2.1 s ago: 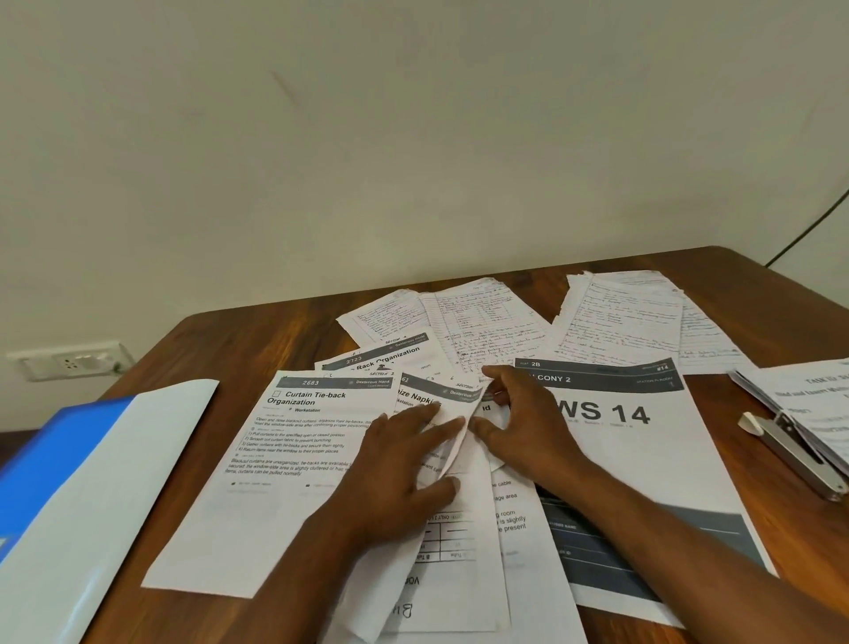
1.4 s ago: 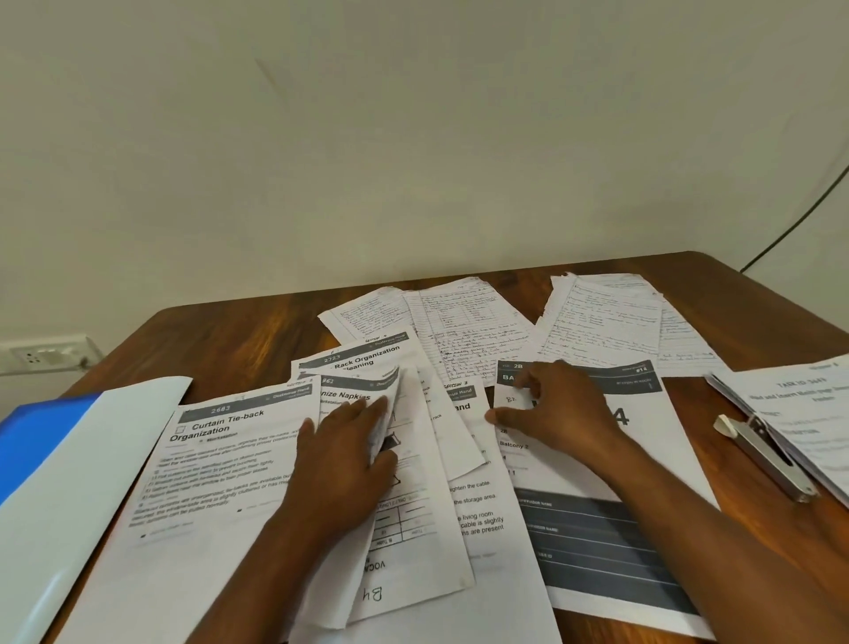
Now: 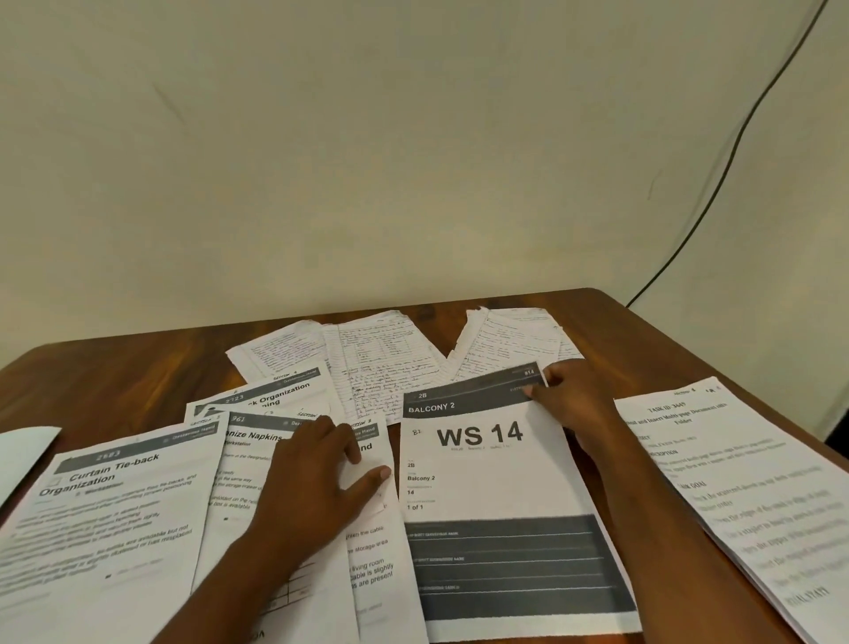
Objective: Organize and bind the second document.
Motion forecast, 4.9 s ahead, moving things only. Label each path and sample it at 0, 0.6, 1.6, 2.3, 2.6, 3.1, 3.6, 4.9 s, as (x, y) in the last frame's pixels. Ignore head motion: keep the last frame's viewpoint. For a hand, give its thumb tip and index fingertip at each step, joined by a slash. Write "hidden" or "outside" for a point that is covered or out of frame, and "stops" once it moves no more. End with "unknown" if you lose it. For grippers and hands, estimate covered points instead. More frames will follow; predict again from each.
WS 14 cover sheet: (501, 489) (497, 476) (432, 454) (366, 471) (328, 506) (278, 542) (234, 585) (260, 566)
Curtain Tie-back Organization sheet: (106, 538) (106, 538) (106, 538) (106, 538) (106, 538) (106, 538) outside outside
left hand: (389, 468)/(358, 463) (383, 463)/(363, 456) (369, 437)/(374, 411) (318, 414)/(311, 393) (298, 416)/(286, 400) (243, 449)/(242, 429) (195, 498)/(198, 475) (179, 480)/(163, 475)
right hand: (522, 386)/(535, 391) (525, 344)/(518, 363) (491, 325)/(493, 333) (428, 378)/(430, 364) (385, 410)/(396, 396) (364, 459)/(363, 444) (337, 500)/(329, 486) (339, 494)/(343, 470)

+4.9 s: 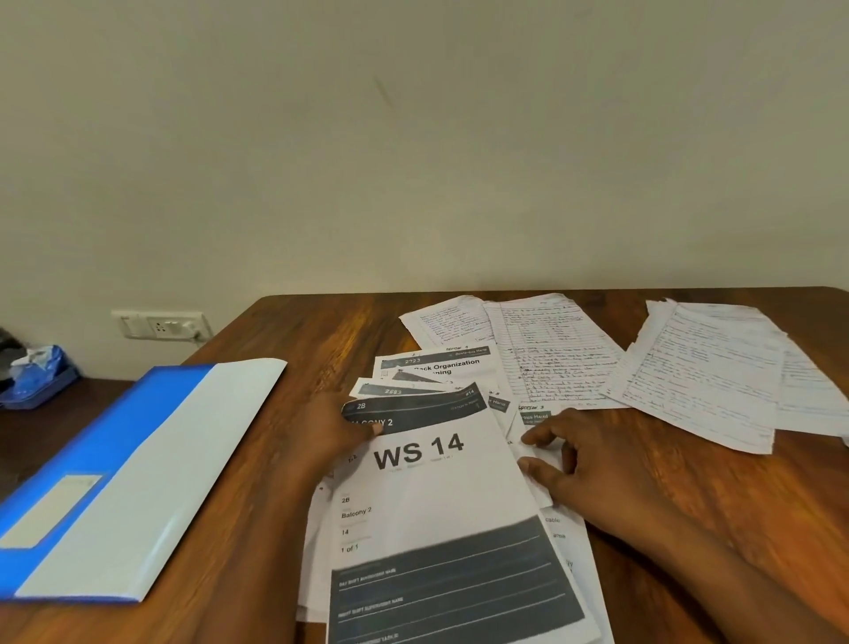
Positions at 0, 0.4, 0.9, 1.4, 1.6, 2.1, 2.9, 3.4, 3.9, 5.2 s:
WS 14 cover sheet: (444, 511) (497, 519) (510, 513) (507, 497) (506, 503) (502, 504) (517, 493) (513, 486) (406, 468) (395, 466)
Curtain Tie-back Organization sheet: (318, 531) (430, 497) (586, 450) (611, 447) (620, 461) (569, 360) hidden hidden hidden hidden
Organize Napkins sheet: (391, 390) hidden hidden hidden hidden hidden hidden hidden (545, 509) (537, 498)
left hand: (380, 420)/(369, 413) (431, 421)/(428, 406) (439, 416)/(437, 412) (425, 414)/(438, 406) (433, 413)/(448, 404) (440, 410)/(442, 385) (455, 405)/(431, 367) (477, 437)/(474, 412) (385, 423)/(385, 405) (367, 416)/(363, 401)
right hand: (521, 466)/(526, 445) (551, 447)/(559, 422) (573, 424)/(579, 415) (618, 394)/(613, 401) (611, 389)/(607, 392) (587, 393)/(573, 387) (597, 391)/(582, 386) (594, 393)/(582, 383) (579, 417)/(591, 386) (571, 441)/(582, 402)

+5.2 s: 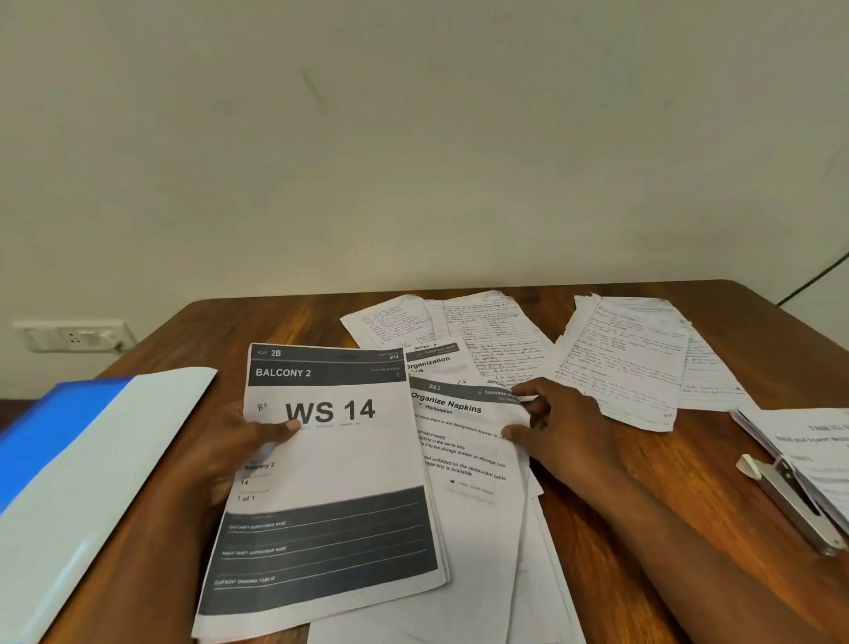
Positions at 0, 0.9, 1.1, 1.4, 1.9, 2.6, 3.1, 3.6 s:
Organize Napkins sheet: (464, 491) (596, 443) (593, 453) (533, 468) (475, 502) (471, 522) (468, 509) (513, 468)
Charging Small Items sheet: (544, 584) (544, 584) (544, 584) (544, 584) (544, 584) (544, 584) (544, 584) (535, 538)
right hand: (501, 433)/(511, 395) (657, 394)/(673, 355) (652, 387)/(658, 353) (583, 386)/(586, 362) (481, 446)/(495, 396) (438, 457)/(458, 378) (480, 435)/(488, 397) (484, 434)/(497, 397)

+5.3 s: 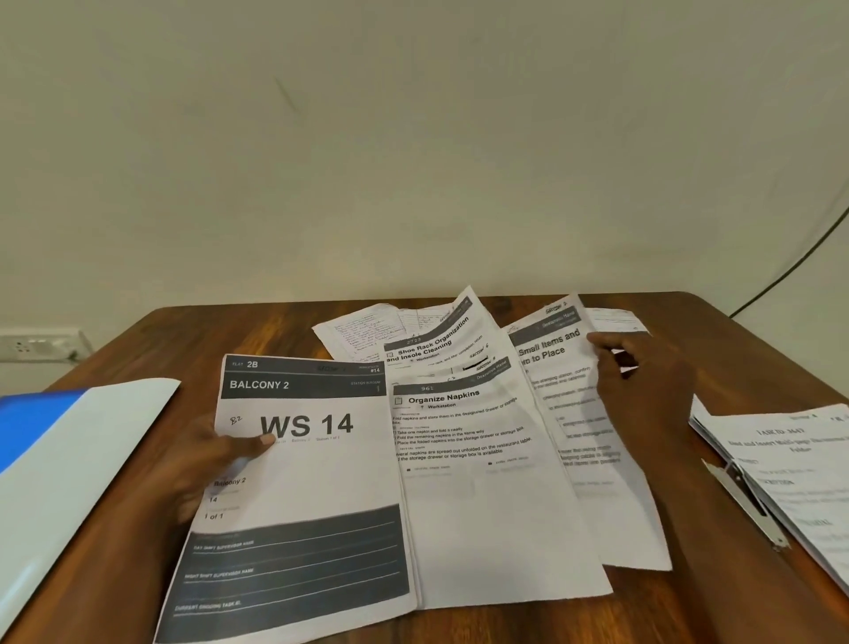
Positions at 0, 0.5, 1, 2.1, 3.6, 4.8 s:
WS 14 cover sheet: (299, 485) (298, 483) (300, 482) (311, 481) (382, 473) (416, 472)
Charging Small Items sheet: (584, 432) (630, 332) (620, 332) (476, 461) (510, 467) hidden
left hand: (275, 436)/(264, 428) (275, 439)/(270, 428) (279, 438)/(263, 426) (292, 436)/(289, 418) (351, 440)/(345, 406) (372, 437)/(368, 411)
right hand: (599, 350)/(597, 331) (762, 325)/(692, 297) (706, 338)/(708, 321) (529, 385)/(533, 362) (523, 391)/(514, 367) (497, 393)/(501, 372)

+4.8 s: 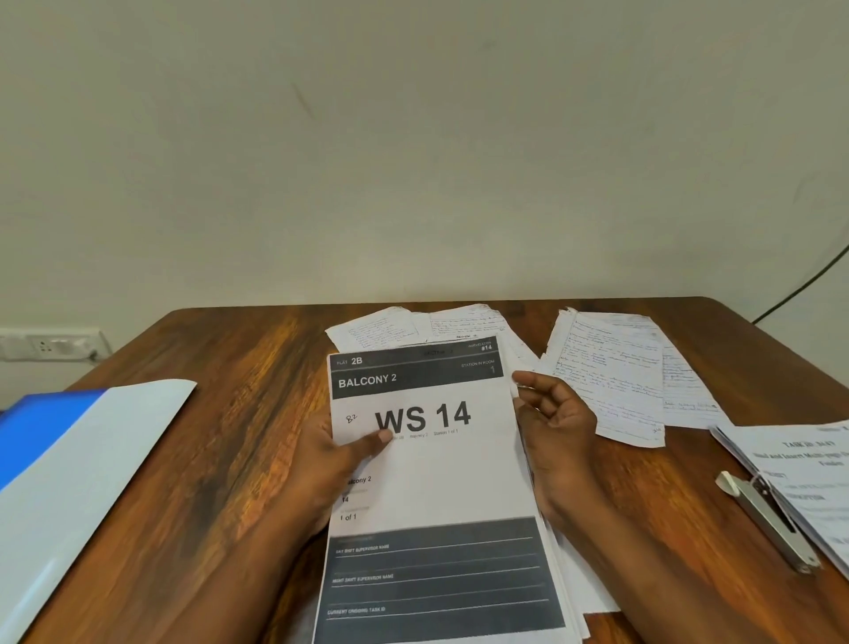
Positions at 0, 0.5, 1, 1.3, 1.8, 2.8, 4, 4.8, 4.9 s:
WS 14 cover sheet: (431, 478) (432, 479) (429, 489) (394, 487) (360, 473) (380, 466) (380, 464) (353, 468) (345, 470)
Organize Napkins sheet: (584, 578) (584, 578) (584, 578) (584, 578) (519, 496) outside stops
Shoe Rack Organization sheet: (452, 350) (452, 350) (452, 350) (452, 350) (452, 350) (467, 361) (500, 320) (474, 432) (457, 488)
left hand: (387, 441)/(383, 416) (393, 438)/(348, 382) (379, 439)/(388, 431) (347, 436)/(354, 430) (316, 427)/(317, 419) (333, 418)/(335, 408) stops
right hand: (512, 399)/(518, 378) (511, 392)/(507, 377) (481, 415)/(482, 386) (475, 413)/(477, 401) (520, 440)/(555, 406) (495, 348)/(524, 365) (527, 245)/(532, 250) (532, 302)/(530, 288) (517, 350)/(513, 336)

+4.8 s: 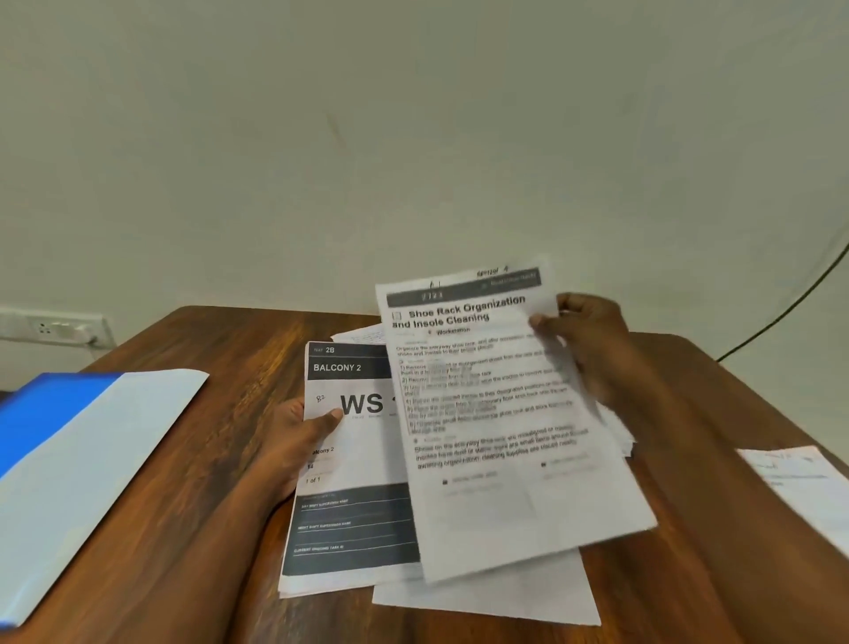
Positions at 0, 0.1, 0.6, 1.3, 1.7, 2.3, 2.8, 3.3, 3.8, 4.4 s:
WS 14 cover sheet: (358, 461) (352, 462) (339, 464) (330, 423) (290, 392) (259, 364) (396, 449) (420, 461) (431, 478) (433, 483)
Shoe Rack Organization sheet: (497, 412) (484, 452) (474, 502) (487, 494) (487, 487) (476, 475) (526, 477) (537, 487) (444, 354) (446, 370)
left hand: (343, 413)/(342, 405) (343, 412)/(344, 406) (347, 414)/(348, 405) (292, 386)/(287, 378) (243, 370)/(227, 359) (225, 368)/(208, 359) (353, 403)/(351, 393) (379, 410)/(378, 399) (387, 423)/(395, 406) (399, 419)/(410, 391)
right hand: (532, 322)/(531, 311) (515, 364)/(512, 351) (472, 413)/(477, 396) (489, 413)/(485, 401) (491, 415)/(488, 403) (495, 414)/(493, 404) (499, 402)/(492, 397) (501, 394)/(491, 385) (505, 382)/(500, 372) (521, 374)/(500, 369)

